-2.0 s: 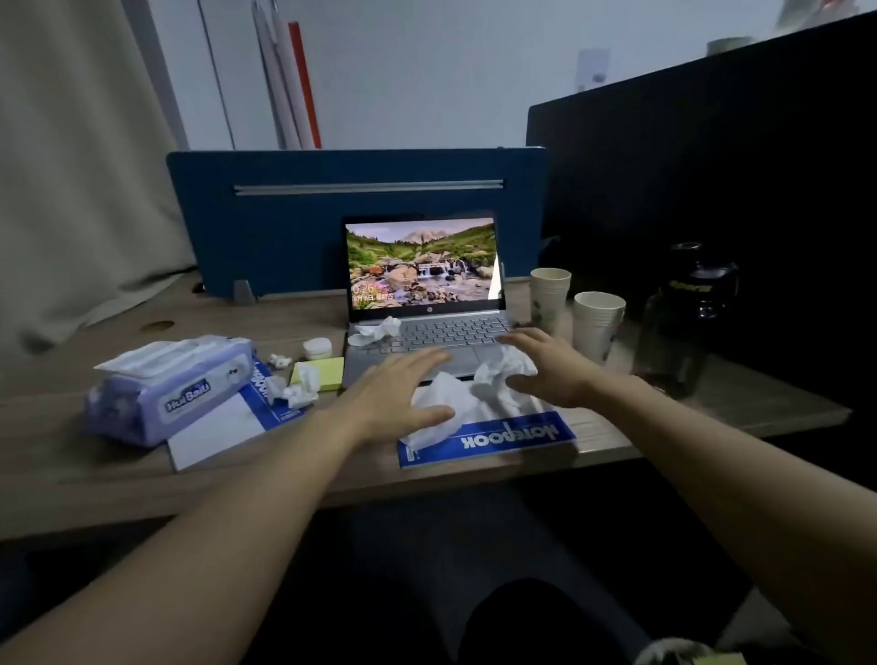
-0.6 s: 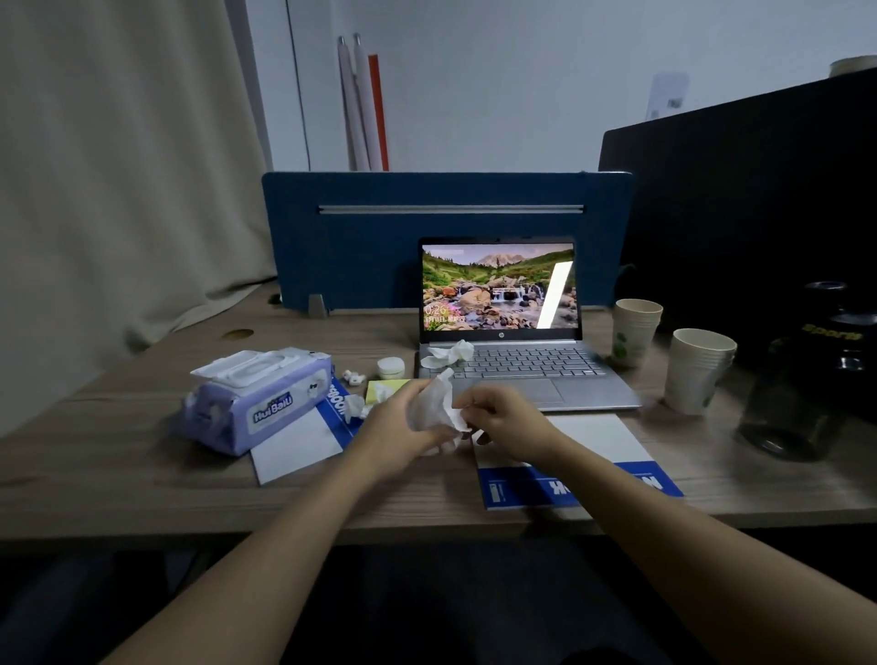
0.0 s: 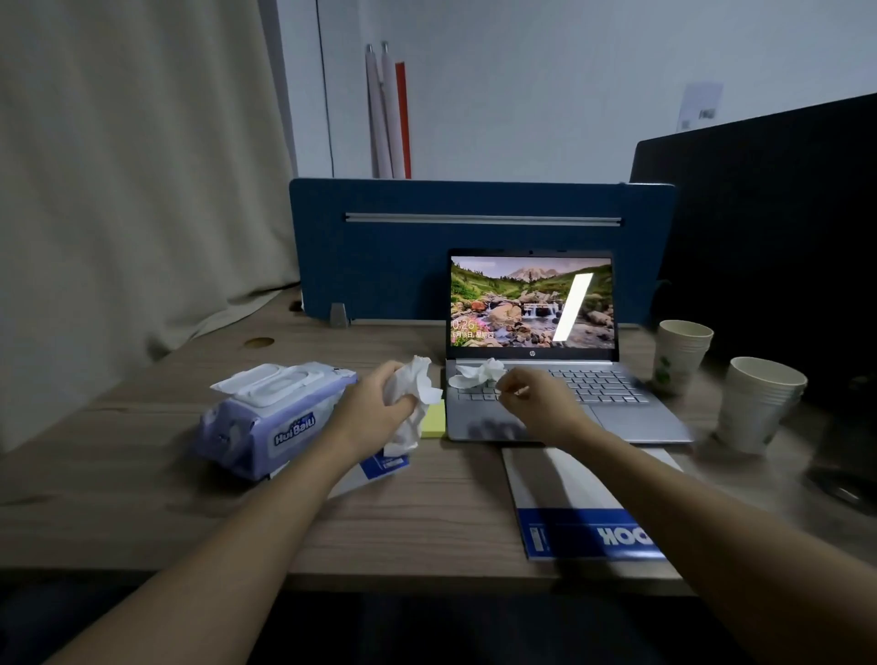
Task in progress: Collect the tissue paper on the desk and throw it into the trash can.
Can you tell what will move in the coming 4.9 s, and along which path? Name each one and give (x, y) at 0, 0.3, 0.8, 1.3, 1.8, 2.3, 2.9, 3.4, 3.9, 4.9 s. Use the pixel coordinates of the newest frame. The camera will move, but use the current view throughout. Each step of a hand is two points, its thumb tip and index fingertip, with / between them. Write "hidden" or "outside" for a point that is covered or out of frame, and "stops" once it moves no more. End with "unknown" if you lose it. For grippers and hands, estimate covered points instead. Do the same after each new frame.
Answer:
large crumpled white tissue: (411, 391) (411, 364) (415, 369) (404, 368) (336, 404) (311, 432) (416, 446) (628, 488) outside outside
crumpled white tissue: (401, 440) (401, 440) (401, 440) (401, 440) (401, 440) (344, 463) hidden hidden hidden hidden
left hand: (412, 394)/(414, 383) (409, 366)/(425, 349) (425, 366)/(430, 362) (432, 364)/(417, 348) (343, 412)/(353, 382) (321, 446)/(325, 409) (416, 436)/(418, 405) (601, 481)/(617, 440) outside outside
right hand: (503, 396)/(497, 391) (491, 375)/(483, 361) (490, 371)/(482, 371) (449, 384)/(428, 385) (444, 413)/(425, 404) (397, 444)/(385, 422) (448, 437)/(440, 436) (644, 483)/(636, 444) outside outside

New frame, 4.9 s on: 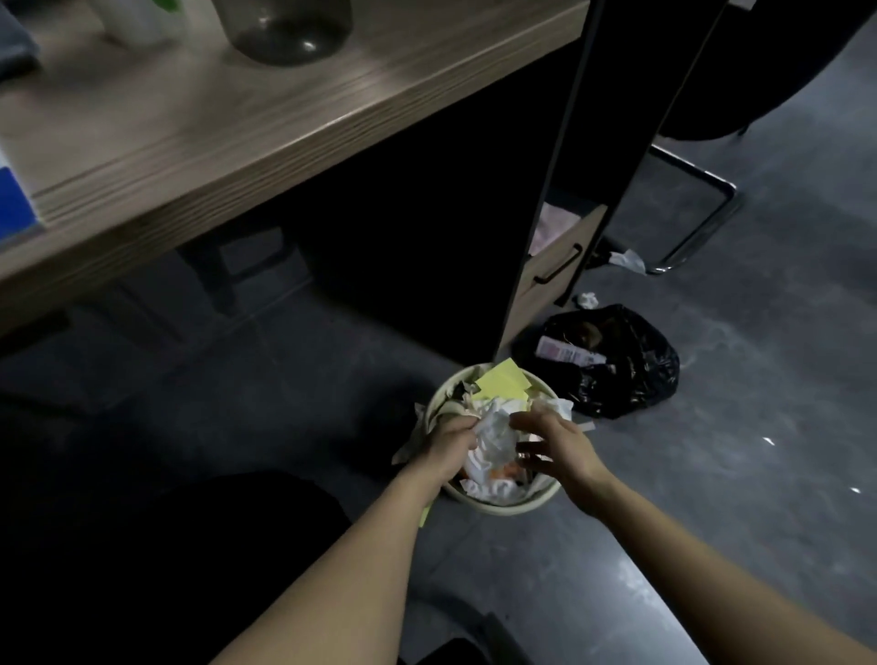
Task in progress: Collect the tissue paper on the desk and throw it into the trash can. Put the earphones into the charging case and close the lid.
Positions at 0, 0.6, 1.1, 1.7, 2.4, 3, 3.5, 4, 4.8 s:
large crumpled white tissue: (491, 441) (482, 451) (466, 473) (466, 473) hidden hidden hidden hidden hidden
left hand: (481, 439)/(493, 438) (470, 411)/(482, 416) (420, 385)/(442, 386) outside unknown
right hand: (529, 416)/(510, 422) (536, 408)/(515, 420) (495, 386)/(474, 402) (68, 248)/(73, 299) outside outside outside outside outside

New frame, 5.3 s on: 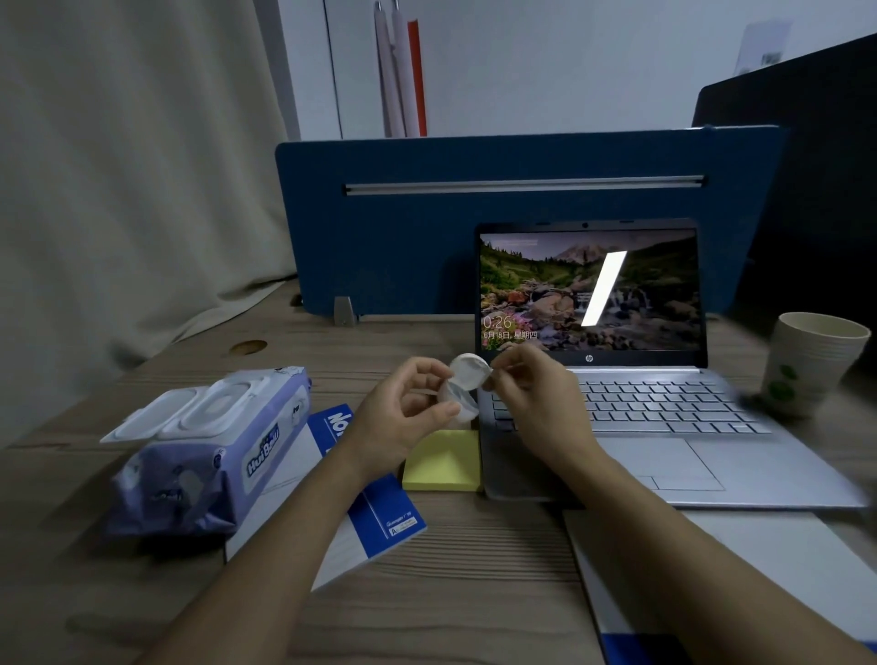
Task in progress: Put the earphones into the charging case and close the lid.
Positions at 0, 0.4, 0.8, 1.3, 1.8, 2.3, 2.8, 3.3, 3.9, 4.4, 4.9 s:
white earbud charging case: (462, 394) (445, 396) stops
white earbud: hidden hidden hidden hidden (360, 413) (386, 395) (444, 395) (451, 404) stops
white earbud: (383, 422) (383, 422) (383, 422) (383, 422) (383, 422) (383, 422) (383, 422) (383, 422) (383, 422) (385, 416) (432, 399)
left hand: (455, 406)/(451, 374) (440, 411)/(436, 380) (432, 410)/(432, 394) (382, 428)/(393, 383) (369, 412)/(371, 399) (387, 393)/(394, 387) (441, 399)/(448, 383) (446, 401)/(459, 387) (388, 419)/(390, 381) (392, 416)/(393, 405) (429, 400)/(426, 392)
right hand: (498, 371)/(492, 370) (485, 407)/(451, 394) (480, 414)/(447, 405) (499, 402)/(471, 388) (504, 406)/(478, 391) (505, 406)/(480, 393) (516, 391)/(493, 380) (512, 393)/(492, 380) stops

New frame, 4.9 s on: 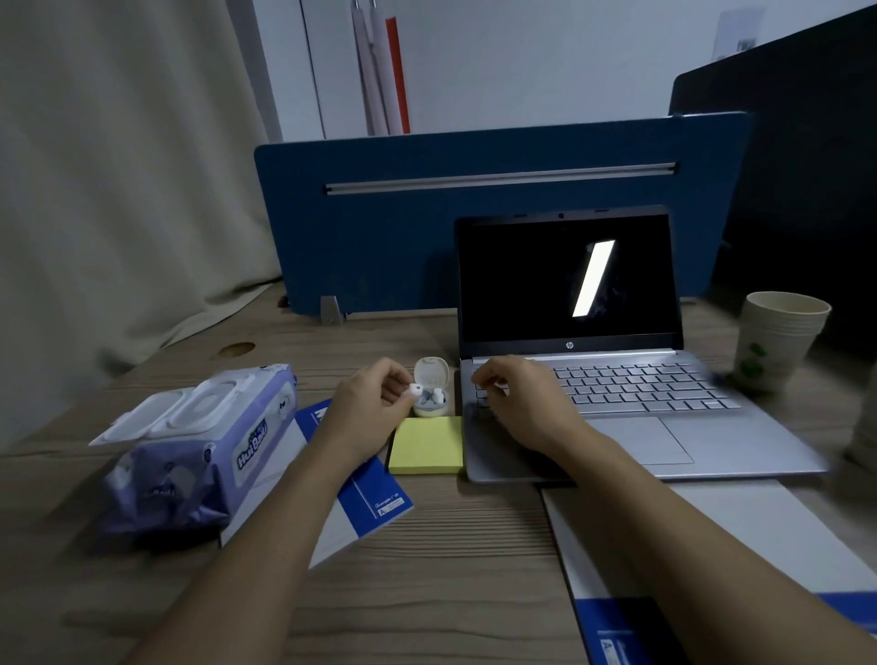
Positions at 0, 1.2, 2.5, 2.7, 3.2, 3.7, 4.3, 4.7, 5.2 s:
white earbud charging case: (432, 392) (438, 388) (433, 379) (438, 373) (419, 388) (414, 389) (408, 373) (409, 372) (411, 381)
white earbud: (438, 395) (445, 385) hidden hidden (424, 382) stops
white earbud: (415, 391) hidden hidden (435, 407) (435, 407) (435, 407) (435, 407) (435, 407) (397, 381)
left hand: (413, 392)/(410, 385) (431, 404)/(441, 391) (440, 406)/(441, 371) (443, 405)/(446, 365) (411, 386)/(415, 371) (405, 386)/(420, 365) (431, 397)/(430, 396) (424, 397)/(420, 395) (394, 376)/(386, 376)
right hand: (494, 385)/(475, 374) (488, 389)/(473, 382) (531, 380)/(504, 380) (529, 380)/(503, 380) (527, 379)/(501, 380) (523, 378)/(498, 380) (520, 379)/(497, 381) stops

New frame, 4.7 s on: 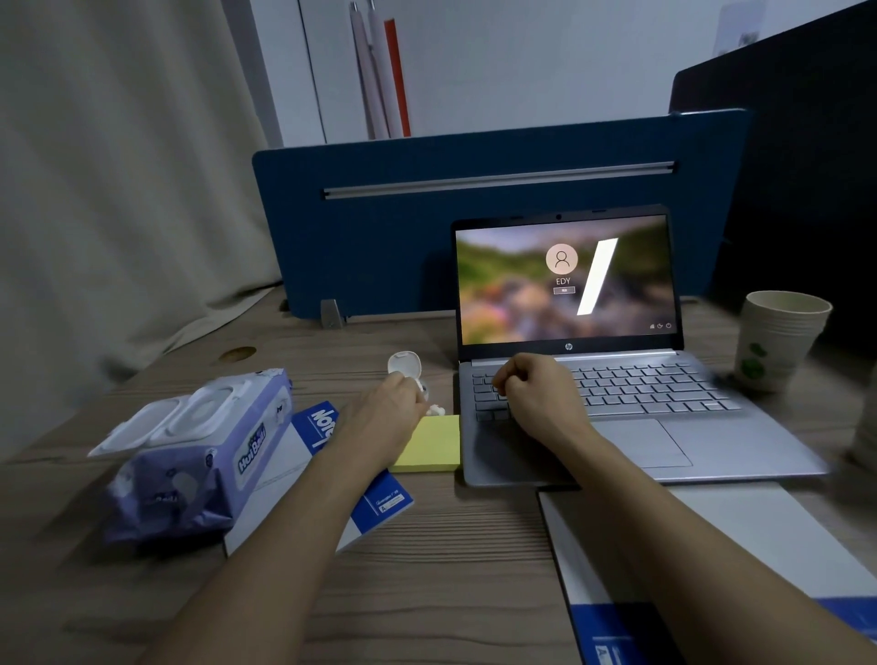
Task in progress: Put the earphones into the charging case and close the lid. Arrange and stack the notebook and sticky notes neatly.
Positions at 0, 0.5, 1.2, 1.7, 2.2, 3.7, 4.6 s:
white earbud charging case: (408, 376) (410, 384) (410, 384) (409, 381) (408, 394) hidden (436, 387)
white earbud: (436, 410) (395, 385) (405, 381) hidden hidden hidden hidden
purple wet wipes pack: (203, 455) (203, 455) (203, 455) (203, 455) (203, 455) (219, 452) (224, 450)
left hand: (423, 400)/(419, 398) (393, 380)/(384, 380) (402, 372)/(392, 378) (407, 372)/(395, 339) (413, 389)/(419, 377) (258, 415)/(253, 376) (247, 423)/(232, 372)
right hand: (515, 383)/(491, 386) (513, 383)/(490, 387) (506, 386)/(484, 389) (507, 386)/(484, 389) (508, 385)/(484, 388) (410, 409)/(390, 413) (399, 421)/(382, 421)

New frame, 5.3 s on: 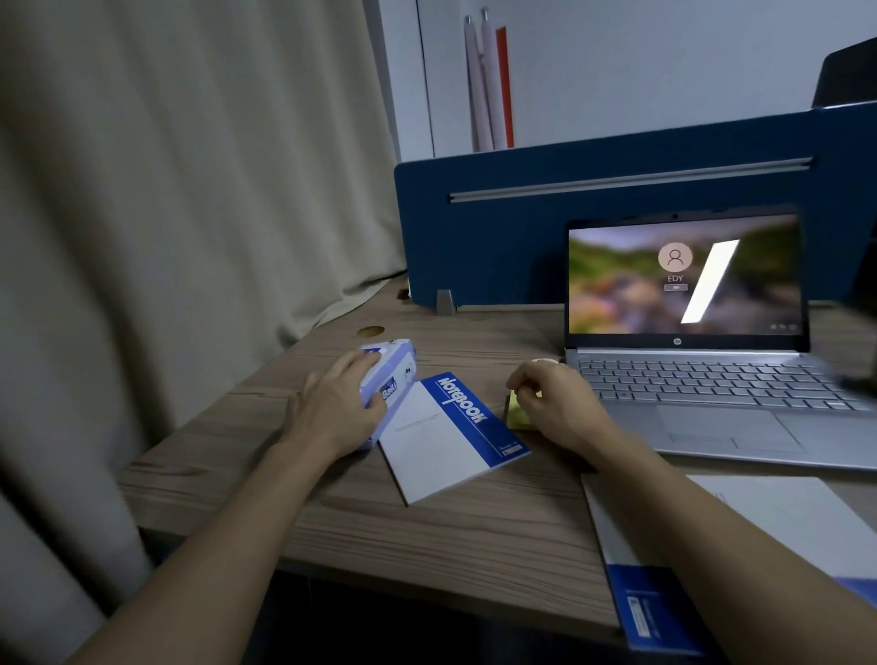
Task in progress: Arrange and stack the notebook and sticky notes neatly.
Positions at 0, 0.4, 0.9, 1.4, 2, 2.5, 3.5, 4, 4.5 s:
purple wet wipes pack: (370, 392) (319, 392) (304, 405) stops
blue and white notebook: (740, 558) (740, 558) (740, 558) (761, 558) (731, 557) (563, 512) (524, 490) (433, 429) (449, 432)
left hand: (377, 393)/(373, 349) (336, 405)/(331, 361) (549, 469)/(541, 415) (698, 601)/(642, 487) (634, 556)/(652, 534) (452, 494)/(488, 459) (469, 438)/(460, 445) (378, 434)/(383, 418) (396, 424)/(392, 418)
right hand: (522, 386)/(507, 387) (521, 386)/(507, 388) (663, 402)/(646, 401) (798, 525)/(787, 503) (827, 591)/(810, 574) (648, 528)/(647, 492) (563, 403)/(560, 372) (503, 428)/(497, 412) (500, 410)/(499, 404)

